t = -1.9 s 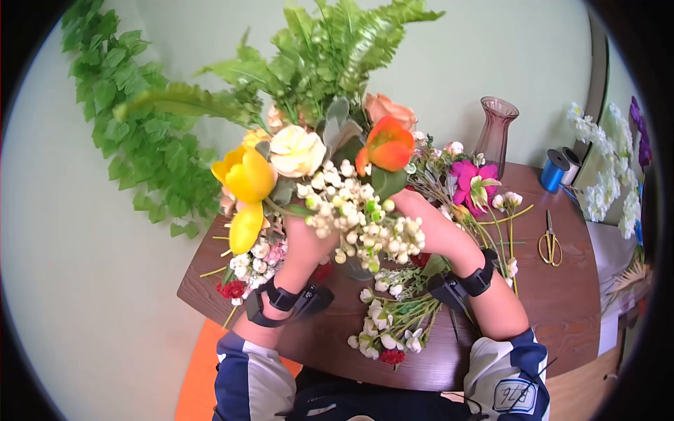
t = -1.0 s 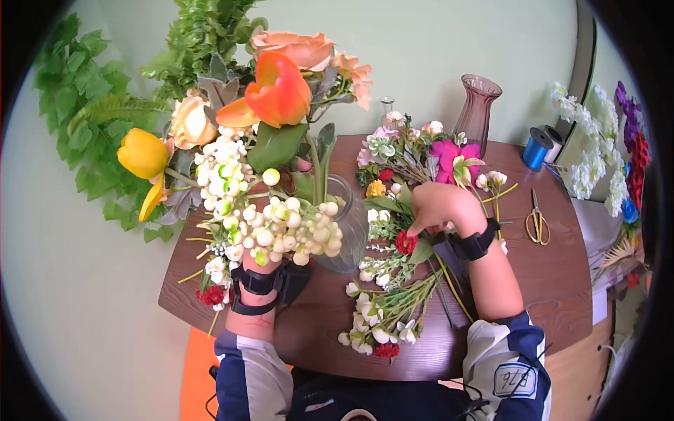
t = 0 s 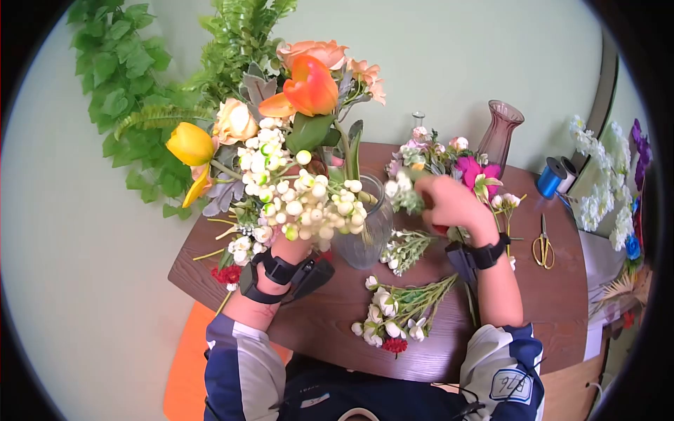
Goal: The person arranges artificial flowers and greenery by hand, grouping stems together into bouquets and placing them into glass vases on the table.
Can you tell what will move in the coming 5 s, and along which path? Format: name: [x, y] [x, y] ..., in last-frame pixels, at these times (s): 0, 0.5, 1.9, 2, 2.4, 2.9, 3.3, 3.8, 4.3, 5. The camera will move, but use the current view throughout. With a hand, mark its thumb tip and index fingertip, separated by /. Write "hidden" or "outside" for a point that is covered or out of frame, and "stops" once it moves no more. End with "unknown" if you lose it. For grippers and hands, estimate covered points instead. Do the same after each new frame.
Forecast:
mixed bouquet with tulips and white berries: [276, 145] [266, 148] [282, 155] [287, 160] [300, 176] [293, 175] [280, 171] [284, 171] [293, 178] [325, 175]
white ranunculus bunch: [406, 192] [518, 111] [397, 172] [393, 178] [391, 178] [378, 171] [387, 158] [376, 171] [402, 173] [413, 173]
green fern bunch: [232, 58] [211, 69] [235, 49] [238, 49] [230, 81] [262, 79] [222, 67] [270, 72] [284, 65] [291, 75]
left hand: [315, 219]/[322, 197] [313, 221]/[319, 199] [322, 223]/[311, 200] [322, 227]/[313, 206] [321, 237]/[317, 216] [304, 231]/[310, 217] [292, 219]/[306, 211] [304, 232]/[314, 219] [304, 223]/[313, 211] [306, 227]/[304, 215]
right hand: [429, 214]/[431, 201] [519, 143]/[536, 133] [373, 180]/[354, 129] [372, 183]/[357, 146] [391, 204]/[392, 169] [375, 246]/[378, 175] [371, 209]/[406, 169] [374, 220]/[390, 190] [395, 246]/[433, 248] [398, 222]/[416, 213]

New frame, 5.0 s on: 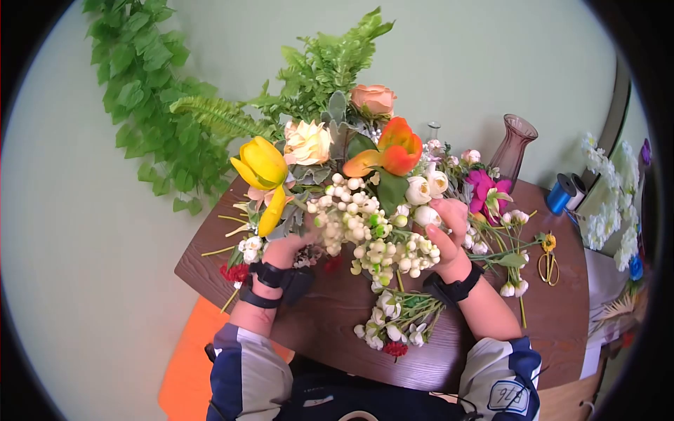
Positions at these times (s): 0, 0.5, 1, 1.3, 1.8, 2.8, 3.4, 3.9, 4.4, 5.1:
mixed bouquet with tulips and white berries: [339, 181] [343, 181] [337, 188] [344, 194] [338, 198] [348, 210] [343, 210] [348, 213] stops
white ranunculus bunch: [425, 189] [425, 191] [429, 215] stops
green fern bunch: [311, 79] [322, 76] [297, 86] [304, 78] [268, 90] [297, 79] [397, 3] [399, 14] [371, 69] [350, 74]
left hand: [317, 230]/[316, 218] [275, 127]/[283, 128] [247, 139]/[271, 148] [275, 134]/[292, 136] [283, 123]/[281, 114] [299, 115]/[300, 111] [324, 186]/[278, 102] [308, 211]/[307, 160] [313, 162]/[304, 161] [285, 184]/[297, 150]
right hand: [408, 232]/[426, 226] [411, 227]/[426, 223] [459, 185]/[498, 165] [394, 120]/[393, 76] [395, 164]/[378, 135] [374, 123]/[380, 140] [381, 71]/[413, 89] [410, 89]/[427, 92] [401, 131]/[428, 135] [377, 124]/[384, 120]

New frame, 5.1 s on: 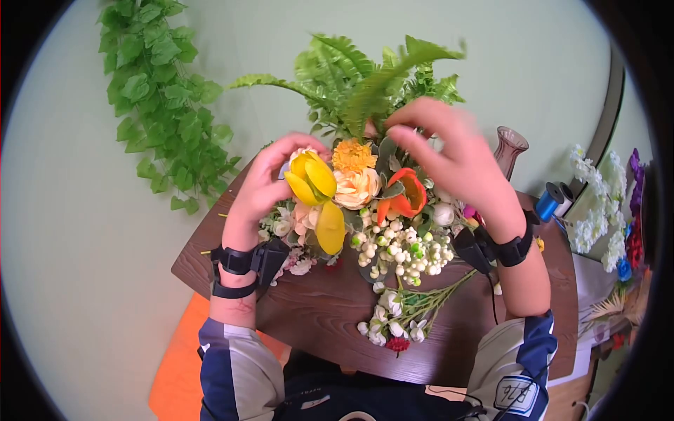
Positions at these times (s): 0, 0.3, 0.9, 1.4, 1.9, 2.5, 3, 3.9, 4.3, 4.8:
mixed bouquet with tulips and white berries: [363, 206] [360, 205] [360, 205] [360, 205] [360, 205] [360, 205] [355, 190] [357, 187] stops
white ranunculus bunch: [443, 208] [443, 208] [443, 208] [443, 208] [443, 208] [443, 208] [429, 176] [422, 170] [425, 175] [425, 175]
white rosebud bunch: [402, 313] [402, 313] [402, 313] [402, 313] [402, 313] [402, 313] [402, 313] [402, 313] [402, 313] [385, 305]
red carnation stem: [398, 343] [398, 343] [398, 343] [398, 343] [398, 343] [398, 343] [398, 343] [398, 343] [398, 343] [380, 331]
left hand: [308, 181]/[320, 150] [290, 120]/[258, 52] [285, 125]/[283, 129] [262, 127]/[276, 122] [331, 234]/[339, 222] [378, 281]/[380, 241] [372, 268]/[364, 225] [368, 271]/[364, 233] [376, 262]/[370, 224] [375, 263]/[368, 229]
right hand: [398, 131]/[401, 128] [443, 95]/[471, 72] [436, 129]/[453, 114] [457, 143]/[476, 124] [505, 177]/[500, 168] [412, 230]/[396, 229] [408, 248]/[407, 239] [410, 235]/[398, 213] [418, 271]/[408, 256] [414, 299]/[411, 287]

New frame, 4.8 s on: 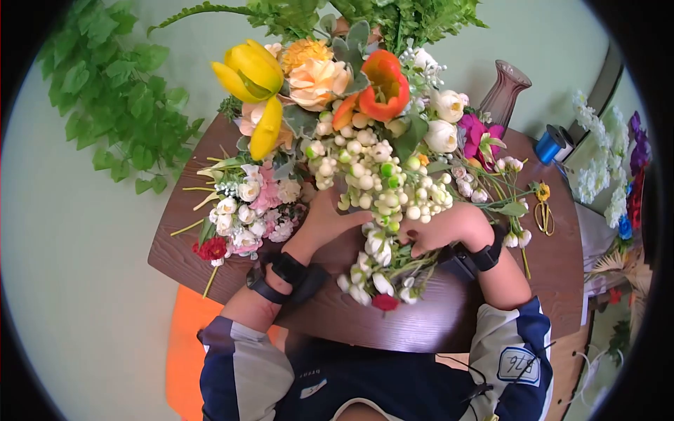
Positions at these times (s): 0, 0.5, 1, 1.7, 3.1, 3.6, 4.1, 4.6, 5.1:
mixed bouquet with tulips and white berries: [337, 121] [337, 121] [337, 121] [316, 125] [346, 102] [355, 83] [352, 74] stops
white ranunculus bunch: [437, 103] [437, 103] [437, 103] [400, 98] [442, 84] [446, 66] stops
green fern bunch: [363, 16] [363, 16] [363, 16] [342, 7] outside outside outside stops
pink rose and hydrangea bunch: [476, 114] [476, 114] [476, 114] [476, 114] [555, 119] [568, 176] hidden [588, 92] [521, 86]
white rosebud bunch: [388, 269] [412, 242] stops
red carnation stem: [385, 301] [373, 285] stops
left hand: [370, 220]/[356, 179] [370, 217]/[350, 168] [301, 185]/[289, 178] [284, 178]/[274, 158] [385, 207]/[382, 196] [385, 185]/[384, 153] [382, 175]/[382, 138] [383, 172]/[379, 133] [378, 179]/[370, 143]
right hand: [420, 259]/[415, 244] [443, 191]/[437, 181] [421, 226]/[409, 212] [426, 231]/[422, 212] [471, 124]/[472, 106] [457, 143]/[471, 130] [545, 159]/[551, 126] [538, 140]/[529, 106] [523, 117]/[523, 117]

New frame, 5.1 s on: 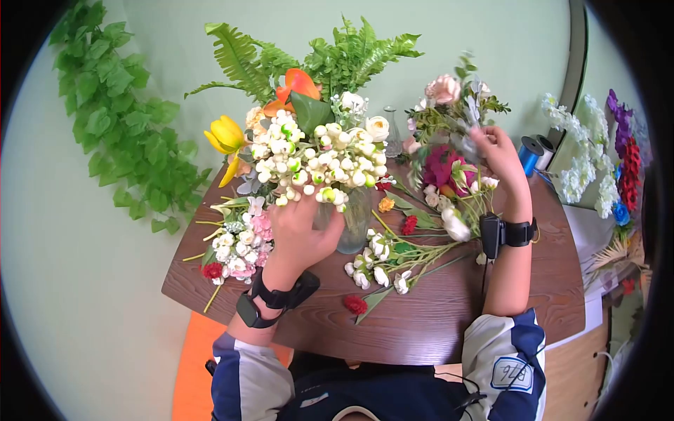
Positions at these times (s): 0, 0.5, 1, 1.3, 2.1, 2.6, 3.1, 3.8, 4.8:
mixed bouquet with tulips and white berries: [295, 142] [294, 143] [292, 149] [292, 144] [291, 141] [284, 155] [287, 169] [300, 169] [294, 172]
white ranunculus bunch: [364, 119] [366, 119] [360, 126] [360, 123] [361, 121] [335, 129] [337, 150] hidden hidden
green fern bunch: [311, 61] [311, 62] [307, 65] [308, 63] [311, 62] [282, 65] [293, 68] [299, 66] [289, 63]
pink rose and hydrangea bunch: [453, 111] [429, 110] [513, 93] [533, 100] [513, 144] [440, 93] [419, 123] hidden hidden
left hand: [336, 210]/[324, 184] [334, 201]/[330, 185] [331, 209]/[323, 187] [329, 205]/[323, 182] [318, 199]/[317, 177] [317, 216]/[314, 198] [318, 228]/[312, 208] [326, 209]/[326, 188] [315, 217]/[320, 204]
right hand: [476, 136]/[479, 137] [467, 167]/[456, 132] [493, 126]/[499, 113] [490, 126]/[470, 124] [403, 172]/[388, 175] [372, 181]/[363, 172] [350, 194]/[354, 184] unknown

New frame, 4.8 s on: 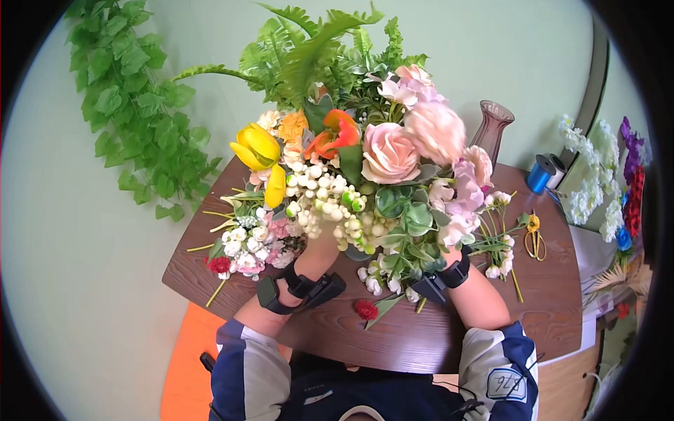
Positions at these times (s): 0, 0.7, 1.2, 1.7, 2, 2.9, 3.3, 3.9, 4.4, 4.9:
mixed bouquet with tulips and white berries: [316, 171] [316, 163] [298, 155] [299, 147] [298, 138] [300, 138] [298, 140] [296, 171] [300, 166] [301, 179]
white ranunculus bunch: hidden [362, 151] [353, 113] [362, 105] [375, 102] [376, 99] [369, 99] [355, 122] [358, 123] [353, 131]
green fern bunch: [321, 58] [323, 49] [314, 42] [309, 46] [308, 46] [304, 51] [290, 54] [292, 56] [303, 52] [294, 52]
pink rose and hydrangea bunch: hidden hidden [470, 156] [516, 178] [468, 173] [510, 83] [470, 86] [433, 177] [420, 176] [400, 172]
left hand: [334, 218]/[340, 205] [329, 217]/[331, 202] [330, 209]/[332, 193] [334, 201]/[332, 191] [336, 196]/[337, 183] [342, 187]/[342, 183] [343, 184]/[338, 177] [346, 214]/[341, 198] [348, 227]/[344, 208] [343, 213]/[342, 192]

